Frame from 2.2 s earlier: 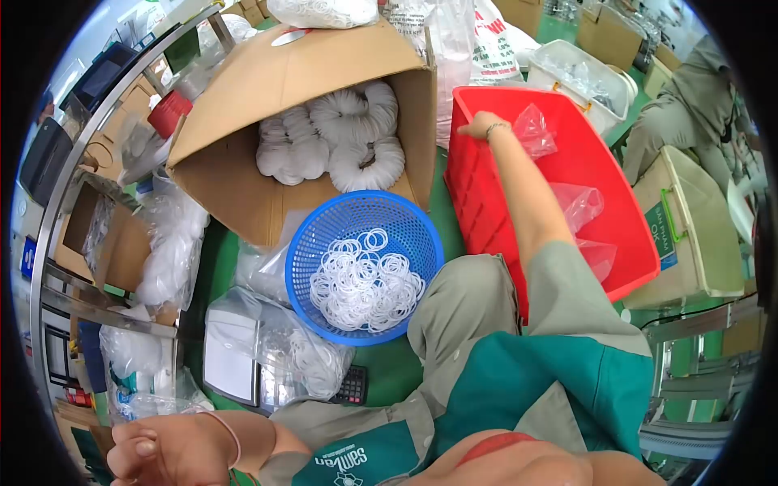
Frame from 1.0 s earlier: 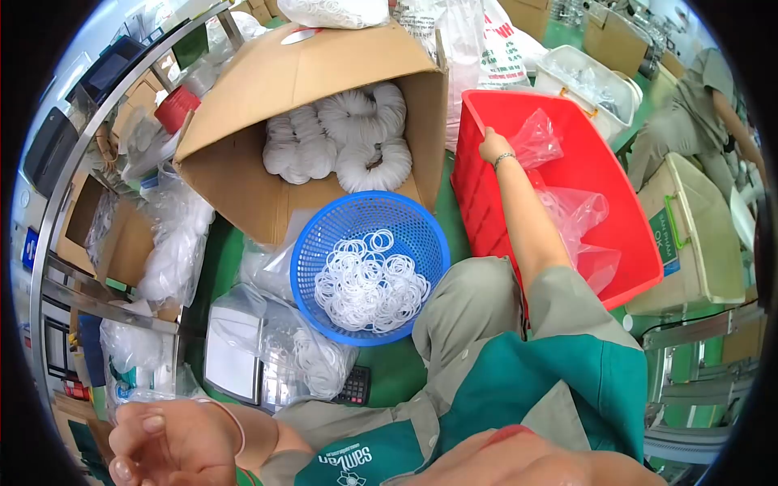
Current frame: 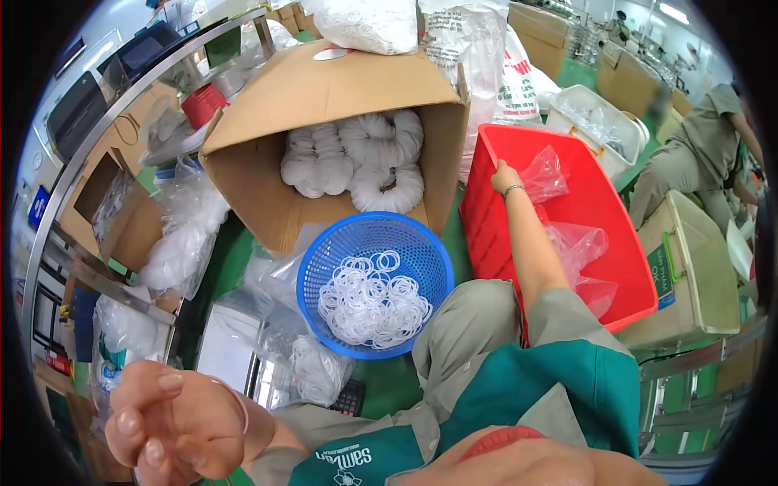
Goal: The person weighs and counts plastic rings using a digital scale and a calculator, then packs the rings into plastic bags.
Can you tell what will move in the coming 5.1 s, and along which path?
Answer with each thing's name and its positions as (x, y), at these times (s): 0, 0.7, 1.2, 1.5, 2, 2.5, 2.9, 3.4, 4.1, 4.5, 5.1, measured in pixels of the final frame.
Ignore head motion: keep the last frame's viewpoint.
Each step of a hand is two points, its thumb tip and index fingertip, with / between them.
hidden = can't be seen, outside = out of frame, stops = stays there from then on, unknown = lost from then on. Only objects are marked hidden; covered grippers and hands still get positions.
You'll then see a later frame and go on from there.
left hand: (177, 440)/(136, 431) (163, 448)/(127, 441) (163, 451)/(129, 444) (157, 452)/(123, 447) (163, 433)/(126, 424) (160, 408)/(129, 394) (158, 409)/(121, 393) (159, 404)/(124, 390) (161, 398)/(125, 386) (163, 395)/(131, 381) (145, 393)/(112, 377)

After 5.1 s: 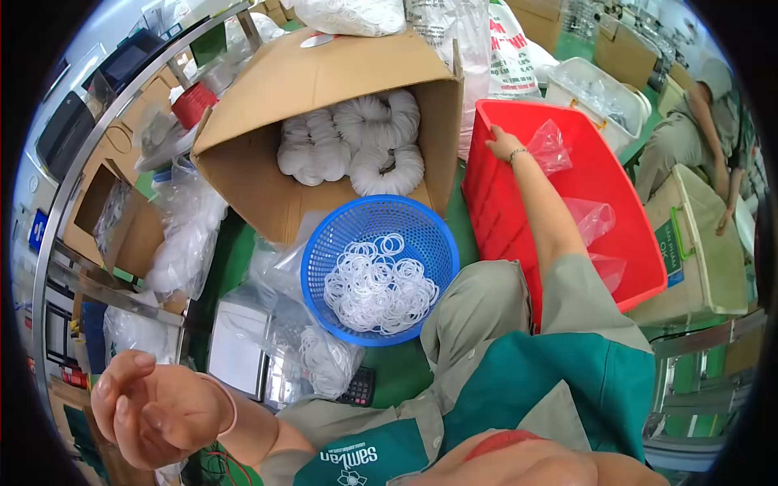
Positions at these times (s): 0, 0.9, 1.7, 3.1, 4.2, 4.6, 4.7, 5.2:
clear plastic bag of white rings: (312, 351) (312, 351) (312, 351) (288, 353) (301, 350) (311, 346) (310, 347) (294, 351)
handful of white plastic rings: hidden hidden hidden (343, 297) (382, 285) (336, 214) (295, 214) (280, 336)
left hand: (146, 409)/(113, 398) (153, 405)/(120, 386) (247, 355)/(233, 336) (224, 365)/(222, 346) (239, 364)/(230, 338) (254, 358)/(234, 327) (258, 355)/(236, 324) (267, 358)/(231, 322)
right hand: (493, 139)/(496, 121) (532, 95)/(536, 94) (411, 279)/(415, 254) (339, 309)/(339, 277) (391, 283)/(377, 272) (344, 224)/(323, 203) (304, 223)/(283, 202) (303, 360)/(285, 345)

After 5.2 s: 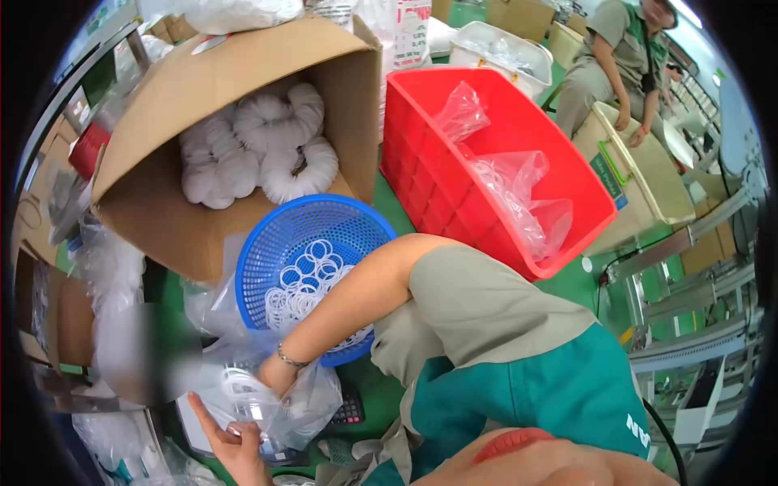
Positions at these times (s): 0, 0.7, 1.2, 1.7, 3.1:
clear plastic bag of white rings: (270, 399) (244, 397) (238, 394) (241, 400) (263, 427)
handful of white plastic rings: hidden hidden (348, 324) (358, 335) (237, 407)
left hand: (251, 425)/(193, 398) (223, 445)/(183, 426) (218, 442)/(180, 423) (223, 448)/(184, 430) (232, 442)/(192, 421)
right hand: (285, 405)/(258, 396) (339, 282)/(338, 254) (355, 339)/(334, 320) (374, 347)/(340, 343) (259, 412)/(233, 403)

